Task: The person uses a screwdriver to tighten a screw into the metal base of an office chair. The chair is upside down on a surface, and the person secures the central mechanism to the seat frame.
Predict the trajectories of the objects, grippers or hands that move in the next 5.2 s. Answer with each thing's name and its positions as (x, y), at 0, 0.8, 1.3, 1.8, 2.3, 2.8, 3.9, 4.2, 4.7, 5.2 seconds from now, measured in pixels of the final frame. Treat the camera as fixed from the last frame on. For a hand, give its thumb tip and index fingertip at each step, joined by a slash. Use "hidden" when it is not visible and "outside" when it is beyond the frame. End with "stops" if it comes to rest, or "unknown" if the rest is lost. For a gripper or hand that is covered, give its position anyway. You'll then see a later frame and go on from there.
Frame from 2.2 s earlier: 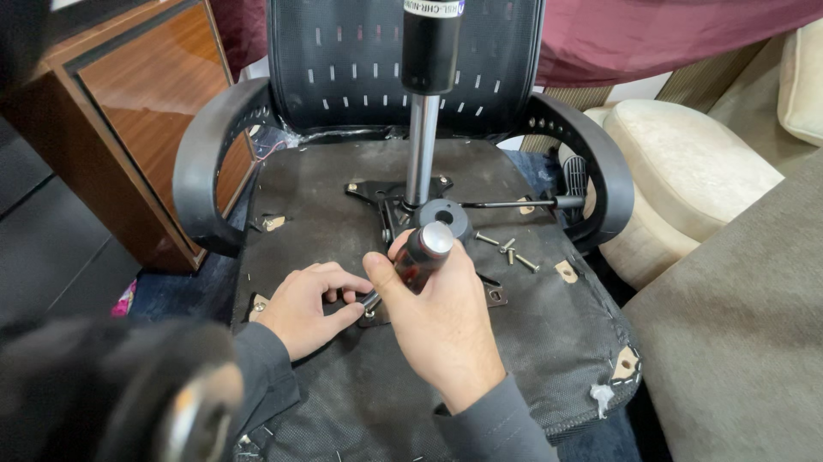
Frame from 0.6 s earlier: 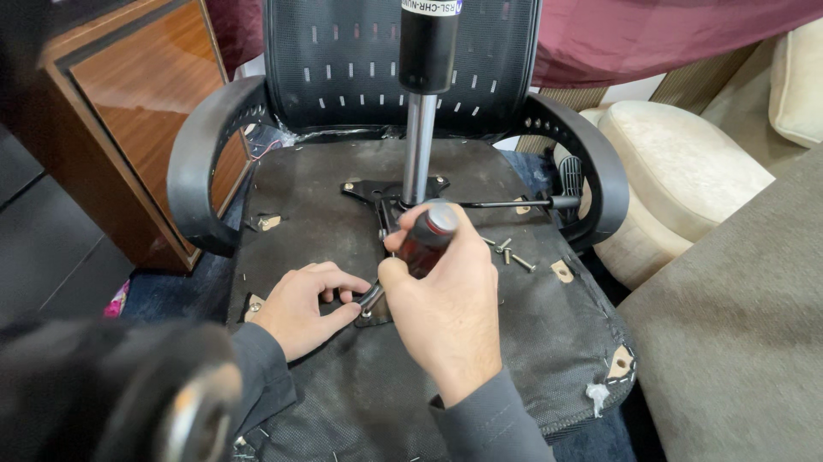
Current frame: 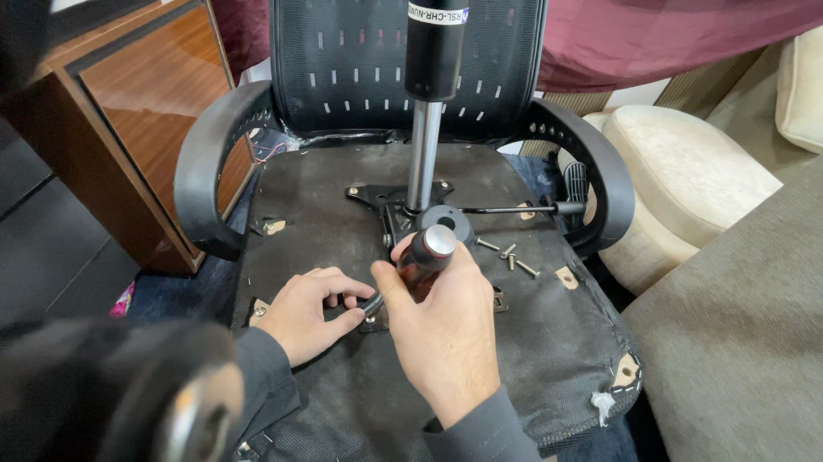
red and black screwdriver: (417, 266) (417, 261) (414, 260) (425, 261) (434, 266) (416, 264) (433, 265) (423, 267) (430, 257) (424, 257)
right hand: (382, 269)/(405, 261) (381, 261)/(407, 258) (380, 276)/(408, 263) (397, 276)/(414, 247) (407, 275)/(425, 255) (379, 262)/(405, 249) (406, 269)/(428, 263) (386, 261)/(414, 268) (400, 261)/(427, 254) (396, 266)/(416, 255)

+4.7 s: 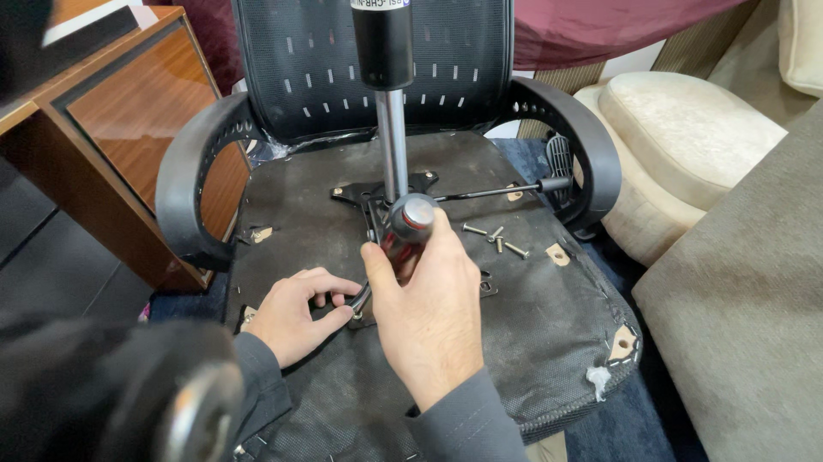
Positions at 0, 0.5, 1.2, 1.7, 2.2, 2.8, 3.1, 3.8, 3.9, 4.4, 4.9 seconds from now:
right hand: (371, 254)/(399, 244) (367, 259)/(387, 247) (363, 258)/(390, 261) (359, 266)/(381, 249) (358, 267)/(367, 232) (360, 247)/(381, 240) (360, 269)/(375, 250) (366, 255)/(376, 217) (363, 263)/(381, 242) (365, 273)/(381, 250) (371, 254)/(389, 221)

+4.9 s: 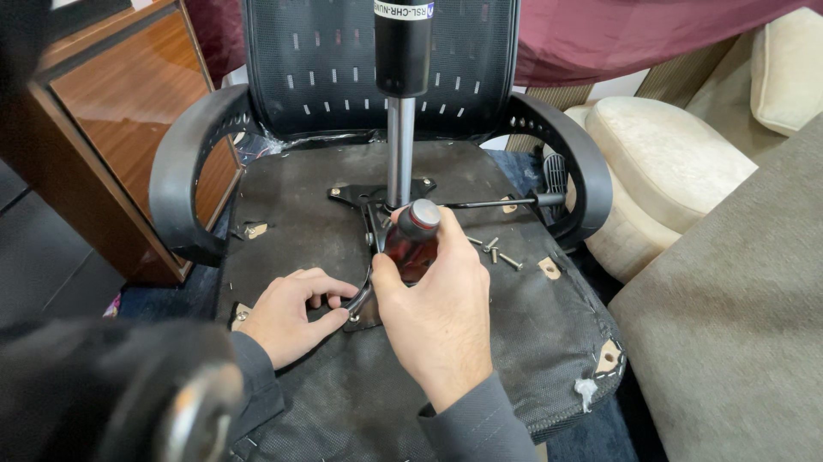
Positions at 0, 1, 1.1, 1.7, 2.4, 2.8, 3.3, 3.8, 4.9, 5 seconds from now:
red and black screwdriver: (408, 245) (396, 262) (401, 249) (404, 271) (404, 256) (406, 251) (398, 254) (391, 248) (379, 257) (390, 252)
right hand: (378, 256)/(397, 224) (363, 280)/(380, 263) (372, 266)/(389, 231) (361, 272)/(381, 269) (377, 268)/(393, 242) (378, 268)/(392, 235) (375, 272)/(382, 250) (362, 258)/(380, 240) (350, 271)/(374, 251) (362, 268)/(377, 241)

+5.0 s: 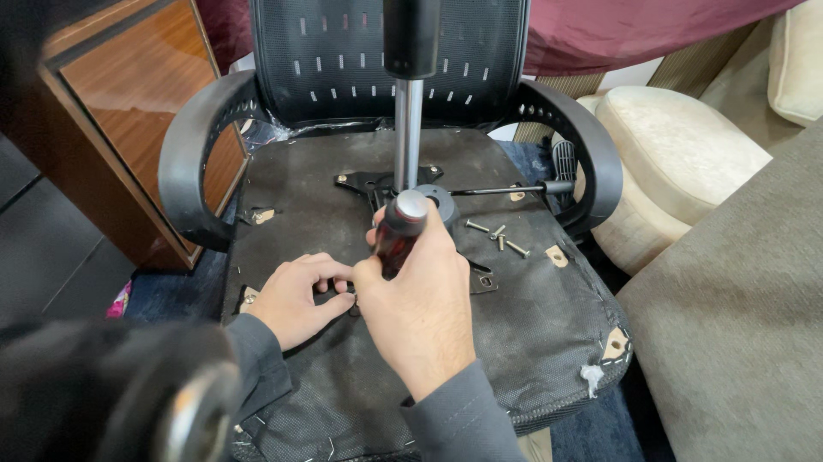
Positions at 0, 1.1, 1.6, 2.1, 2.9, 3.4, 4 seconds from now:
right hand: (367, 255)/(382, 228) (370, 243)/(395, 242) (367, 262)/(388, 237) (368, 259)/(378, 227) (376, 262)/(390, 240) (365, 255)/(388, 231) (381, 245)/(391, 203)

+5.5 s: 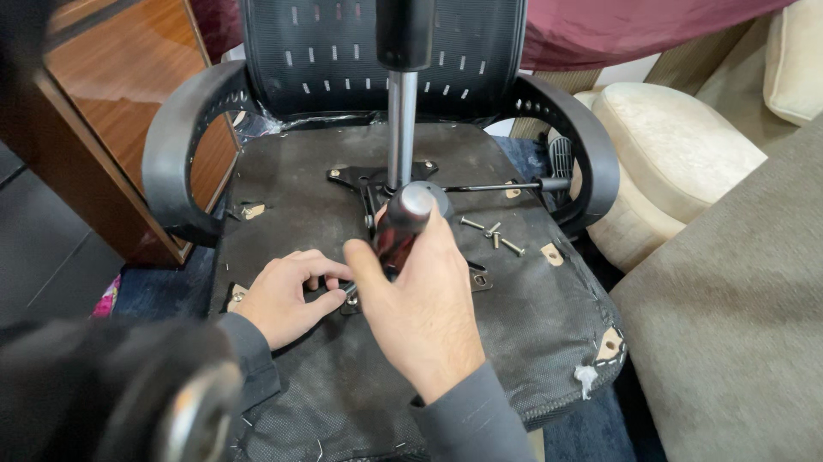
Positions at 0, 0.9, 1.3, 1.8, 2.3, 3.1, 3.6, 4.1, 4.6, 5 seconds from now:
right hand: (355, 245)/(384, 227) (367, 243)/(383, 204) (367, 258)/(379, 228) (364, 242)/(386, 224) (372, 243)/(390, 214) (375, 249)/(383, 214) (359, 255)/(377, 243) (369, 253)/(376, 221) (358, 249)/(381, 227) (357, 269)/(372, 245)

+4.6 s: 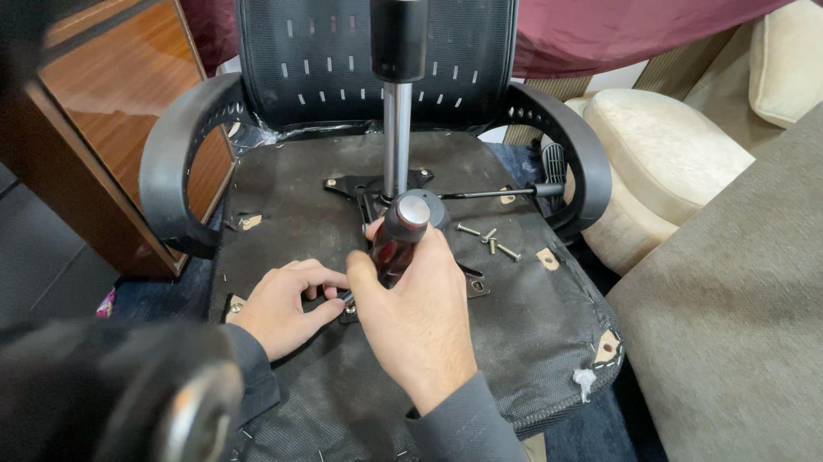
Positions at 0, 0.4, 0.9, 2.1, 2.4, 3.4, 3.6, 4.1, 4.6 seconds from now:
right hand: (358, 255)/(380, 233) (357, 275)/(371, 250) (361, 251)/(387, 240) (365, 257)/(377, 218) (372, 258)/(388, 230) (367, 258)/(385, 244) (369, 259)/(376, 220) (357, 272)/(373, 253) (382, 253)/(391, 208)

